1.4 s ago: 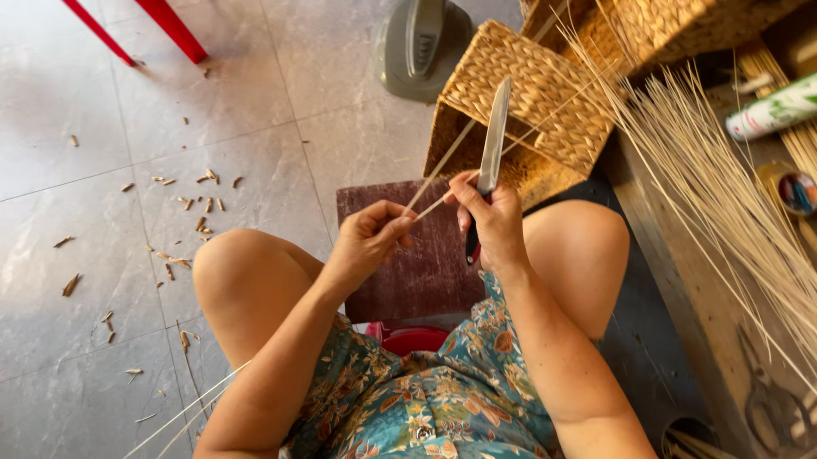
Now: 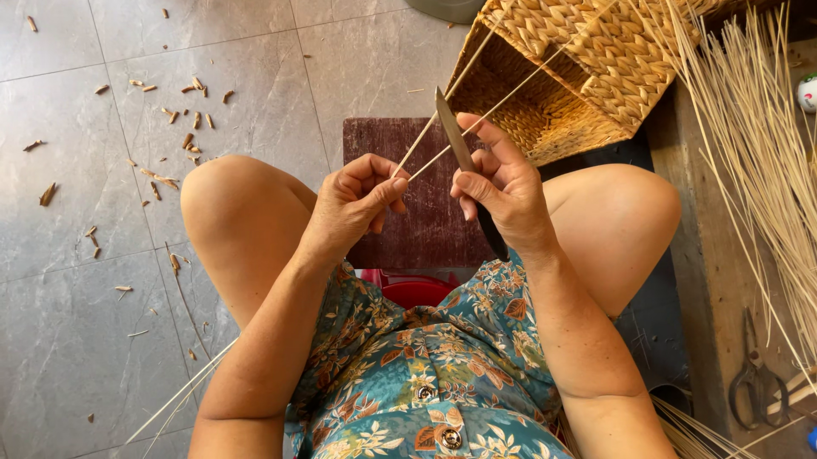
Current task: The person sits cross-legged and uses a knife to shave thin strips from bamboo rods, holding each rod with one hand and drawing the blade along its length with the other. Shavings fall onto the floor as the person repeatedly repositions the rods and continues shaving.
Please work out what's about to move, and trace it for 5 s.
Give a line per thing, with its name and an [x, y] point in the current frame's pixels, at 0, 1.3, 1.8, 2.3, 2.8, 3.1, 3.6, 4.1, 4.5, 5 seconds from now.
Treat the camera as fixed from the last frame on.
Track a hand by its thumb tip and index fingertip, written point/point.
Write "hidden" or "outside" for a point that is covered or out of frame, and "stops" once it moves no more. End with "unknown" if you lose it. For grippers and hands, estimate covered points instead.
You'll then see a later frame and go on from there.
knife with black and red handle: [467, 170] [448, 181] [454, 173] [485, 158] [532, 142] [563, 133] [592, 127] [665, 111] [617, 135] [591, 153]
thin bamboo strip: [419, 172] [430, 168] [426, 170] [427, 170] [441, 169] [451, 169] [465, 168] [462, 165] [452, 155] [449, 158]
thin bamboo strip: [398, 168] [431, 145] [411, 159] [406, 163] [418, 163] [429, 160] [444, 158] [436, 156] [432, 148] [429, 151]
left hand: [400, 179]/[402, 182] [423, 179]/[424, 177] [418, 180]/[419, 176] [412, 183]/[413, 178] [421, 184]/[423, 179] [431, 183]/[434, 178] [445, 180]/[448, 175] [439, 175]/[442, 172] [435, 168]/[437, 166] [431, 172]/[433, 170]
right hand: [458, 177]/[462, 125] [437, 185]/[441, 158] [441, 176]/[445, 150] [474, 156]/[476, 132] [520, 138]/[525, 115] [554, 129]/[560, 107] [582, 118]/[591, 100] [662, 101]/[664, 87] [617, 128]/[612, 98] [590, 139]/[598, 84]

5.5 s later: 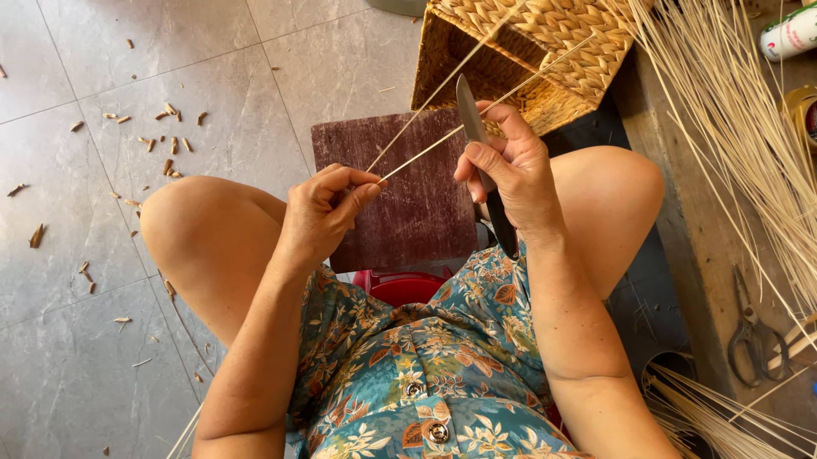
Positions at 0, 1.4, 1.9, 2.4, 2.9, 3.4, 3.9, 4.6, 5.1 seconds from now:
knife with black and red handle: [483, 159] [530, 147] [495, 167] [484, 172] [453, 186] [453, 177] [546, 151] [607, 296] [720, 175]
thin bamboo strip: [392, 173] [379, 187] [395, 209] [394, 195] [419, 162] [400, 169] [361, 179] [277, 367] [108, 170]
thin bamboo strip: [371, 167] [357, 179] [382, 197] [210, 132] [390, 166] [363, 172] [318, 166] [249, 350] hidden
left hand: [374, 188]/[376, 183] [358, 199]/[362, 197] [374, 216]/[379, 223] [220, 168]/[228, 159] [409, 166]/[415, 166] [387, 178]/[389, 181] [343, 190]/[349, 193] [252, 388]/[223, 365] [99, 212]/[86, 212]
right hand: [468, 145]/[470, 111] [529, 126]/[525, 104] [489, 150]/[478, 104] [469, 150]/[459, 125] [433, 169]/[423, 143] [438, 160]/[426, 136] [564, 103]/[557, 88] [576, 314]/[605, 291] [691, 168]/[703, 168]

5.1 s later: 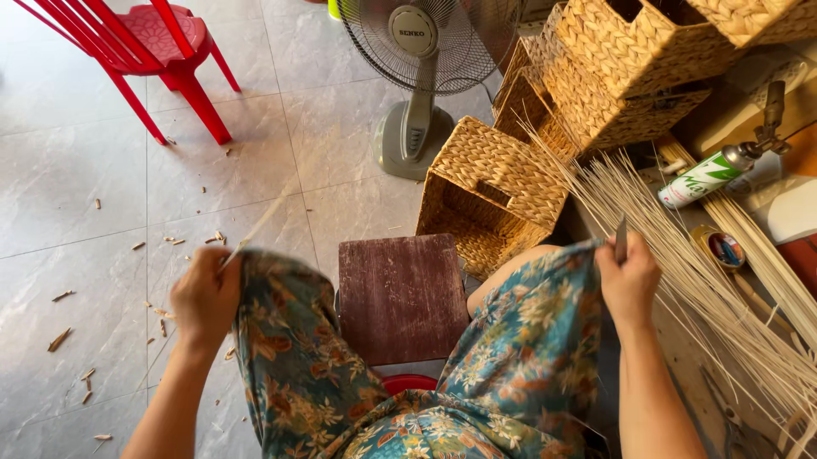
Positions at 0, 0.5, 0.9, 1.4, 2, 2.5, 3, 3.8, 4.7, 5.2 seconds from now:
knife with black and red handle: [622, 245] [599, 251] [577, 257] [424, 233] [434, 218] [428, 214] [416, 232] [456, 224] [455, 231] [506, 219]
thin bamboo strip: [249, 236] [176, 216] [254, 201] [386, 176] [358, 181] [377, 199] [386, 203] [388, 207] [386, 212] [373, 200]
thin bamboo strip: hidden hidden hidden [345, 156] [256, 242] [349, 198] [360, 201] [361, 202] [363, 211] [336, 202]
left hand: [235, 260]/[226, 260] [209, 245]/[195, 251] [256, 162]/[268, 152] [365, 155]/[383, 148] [312, 165]/[326, 166] [362, 201]/[364, 211] [376, 204]/[376, 207] [367, 215]/[367, 214] [372, 220]/[373, 215] [340, 210]/[339, 211]
right hand: [604, 242]/[612, 242] [556, 226]/[562, 228] [594, 189]/[570, 184] [422, 199]/[391, 198] [425, 192]/[417, 177] [415, 205]/[412, 177] [399, 216]/[400, 197] [445, 201]/[447, 189] [443, 204]/[442, 193] [503, 187]/[504, 175]

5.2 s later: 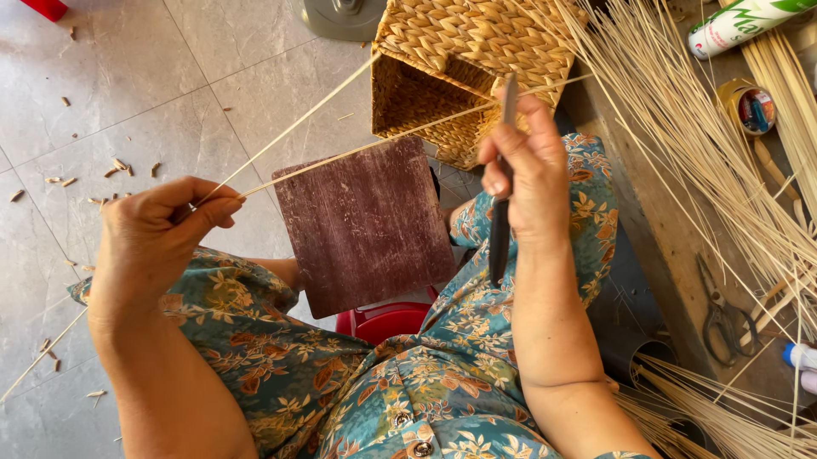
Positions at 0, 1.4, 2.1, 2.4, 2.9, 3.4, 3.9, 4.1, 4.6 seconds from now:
knife with black and red handle: [504, 179] [473, 181] [578, 172] [469, 196] [421, 206] [400, 215] [541, 174] [484, 188] [392, 219]
thin bamboo strip: [281, 180] [290, 190] [255, 195] [283, 180] [301, 189] [308, 192] [282, 184] [289, 181] [312, 185]
thin bamboo strip: [220, 186] [250, 193] [222, 191] [257, 178] [268, 190] [278, 191] [239, 186] [267, 176] [285, 186]
left hand: [231, 200]/[230, 198] [260, 203]/[263, 208] [228, 202]/[233, 206] [268, 188]/[270, 190] [282, 194]/[279, 197] [286, 199]/[285, 200] [247, 197]/[246, 198] [274, 187]/[273, 186] [298, 192]/[294, 192]
right hand: [499, 125]/[499, 97] [467, 134]/[463, 109] [615, 108]/[620, 87] [459, 155]/[460, 104] [400, 167]/[393, 136] [379, 180]/[372, 153] [573, 106]/[575, 85] [485, 139]/[490, 98] [367, 189]/[361, 152]

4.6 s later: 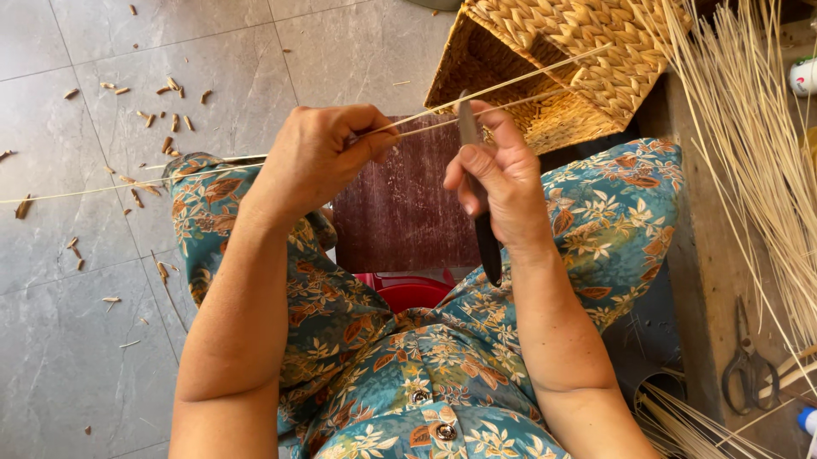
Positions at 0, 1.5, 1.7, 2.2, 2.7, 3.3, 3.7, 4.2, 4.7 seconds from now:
knife with black and red handle: [476, 186] [504, 182] [499, 182] [558, 178] [560, 171] [560, 180] [494, 189] [678, 188] [482, 196]
thin bamboo strip: [406, 134] [416, 138] [419, 141] [400, 129] [392, 135] [375, 120] [393, 137] [330, 89] [426, 141]
thin bamboo strip: [380, 129] [391, 129] [392, 134] [371, 123] [355, 125] [347, 110] [361, 129] [294, 83] [403, 133]
left hand: [393, 137]/[386, 136] [390, 146]/[394, 134] [399, 143]/[400, 139] [383, 133]/[382, 131] [360, 138]/[360, 136] [351, 124]/[353, 122] [371, 137]/[369, 137] [304, 100]/[312, 97] [405, 145]/[405, 141]
right hand: [461, 149]/[461, 110] [503, 137]/[498, 113] [497, 138]/[496, 111] [583, 125]/[590, 88] [576, 120]/[580, 91] [576, 133]/[592, 88] [494, 138]/[491, 110] [773, 143]/[785, 123] [469, 153]/[465, 114]

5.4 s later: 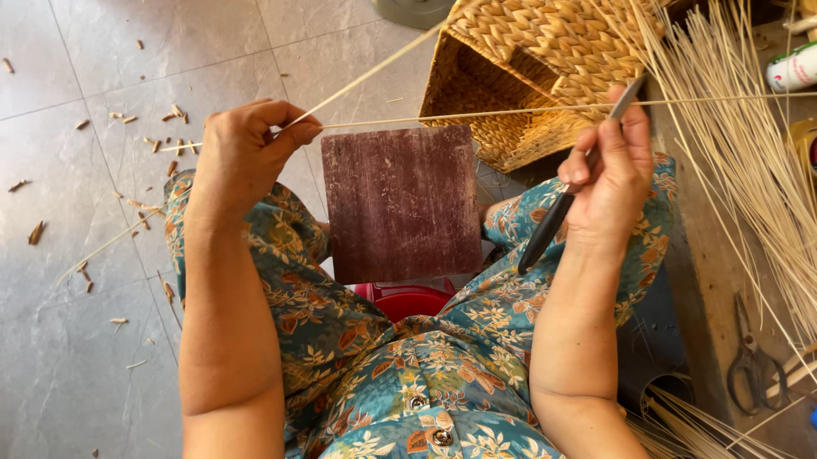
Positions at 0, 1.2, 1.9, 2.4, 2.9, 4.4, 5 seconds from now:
knife with black and red handle: [585, 172] [428, 78] [472, 115] [471, 172] [458, 158] [461, 152] [556, 131]
thin bamboo strip: [383, 121] [401, 135] [315, 105] [327, 105] [369, 140] [390, 136] [360, 145]
thin bamboo strip: [301, 117] [283, 95] [304, 103] [311, 106] [346, 135] [369, 144] [336, 141]
left hand: [315, 127]/[308, 121] [287, 97]/[290, 88] [311, 117]/[303, 98] [314, 112]/[306, 111] [351, 142]/[348, 140] [376, 150]/[377, 146] [341, 154]/[343, 156]
right hand: [611, 116]/[621, 87] [424, 88]/[411, 58] [371, 104]/[350, 83] [428, 143]/[421, 94] [436, 114]/[427, 97] [444, 107]/[439, 89] [569, 65]/[568, 50]

